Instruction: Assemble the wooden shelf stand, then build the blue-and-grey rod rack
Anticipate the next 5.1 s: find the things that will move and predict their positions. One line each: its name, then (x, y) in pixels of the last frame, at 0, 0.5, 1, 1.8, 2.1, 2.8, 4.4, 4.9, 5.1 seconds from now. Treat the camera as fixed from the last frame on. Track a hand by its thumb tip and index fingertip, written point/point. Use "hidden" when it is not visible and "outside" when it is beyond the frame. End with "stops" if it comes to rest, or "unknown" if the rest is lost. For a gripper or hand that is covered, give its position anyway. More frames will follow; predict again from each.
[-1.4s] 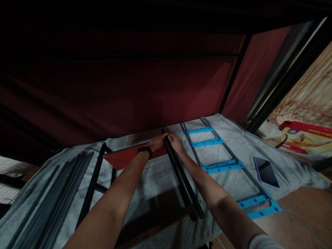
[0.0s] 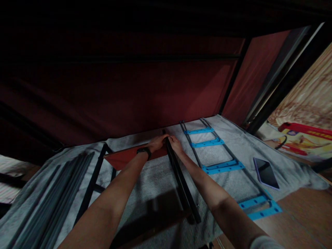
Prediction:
two-tier wooden shelf stand with black frame: (144, 187) (145, 187) (146, 188) (146, 188) (145, 188) (143, 189) (142, 191) (143, 190) (140, 194)
left hand: (164, 142)/(169, 137) (164, 142)/(169, 135) (164, 143)/(166, 132) (128, 138)/(126, 133) (102, 158)/(102, 159) (103, 162)/(103, 157) (104, 162)/(103, 156) unknown

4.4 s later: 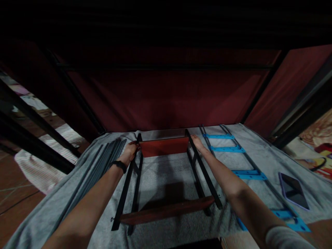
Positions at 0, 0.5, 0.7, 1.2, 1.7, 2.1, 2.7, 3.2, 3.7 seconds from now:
two-tier wooden shelf stand with black frame: (166, 176) (167, 175) (168, 176) (167, 154) (165, 156) (164, 167) (164, 169) (161, 170) (161, 171)

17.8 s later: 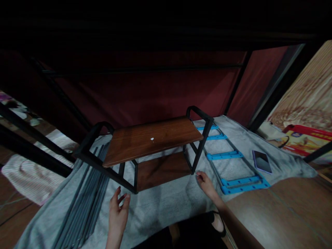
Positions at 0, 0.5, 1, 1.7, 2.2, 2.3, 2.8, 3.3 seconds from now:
left hand: (130, 194)/(121, 188) (132, 198)/(124, 189) (150, 245)/(153, 233) (151, 235)/(151, 226) unknown
right hand: (199, 178)/(197, 175) (202, 190)/(197, 185) (186, 238)/(177, 228) (181, 216)/(177, 207) (197, 242)/(189, 224) (201, 239)/(194, 229) (220, 163)/(217, 166) (209, 112)/(205, 115)

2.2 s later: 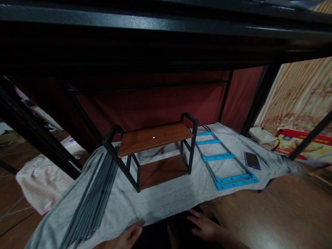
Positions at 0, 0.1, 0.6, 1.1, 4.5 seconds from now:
two-tier wooden shelf stand with black frame: (157, 150) (157, 150) (157, 150) (157, 150) (267, 211)
right hand: (194, 233)/(188, 219) (197, 228)/(192, 222) (206, 155)/(205, 158) (196, 116)/(193, 118) (294, 186)/(299, 192)

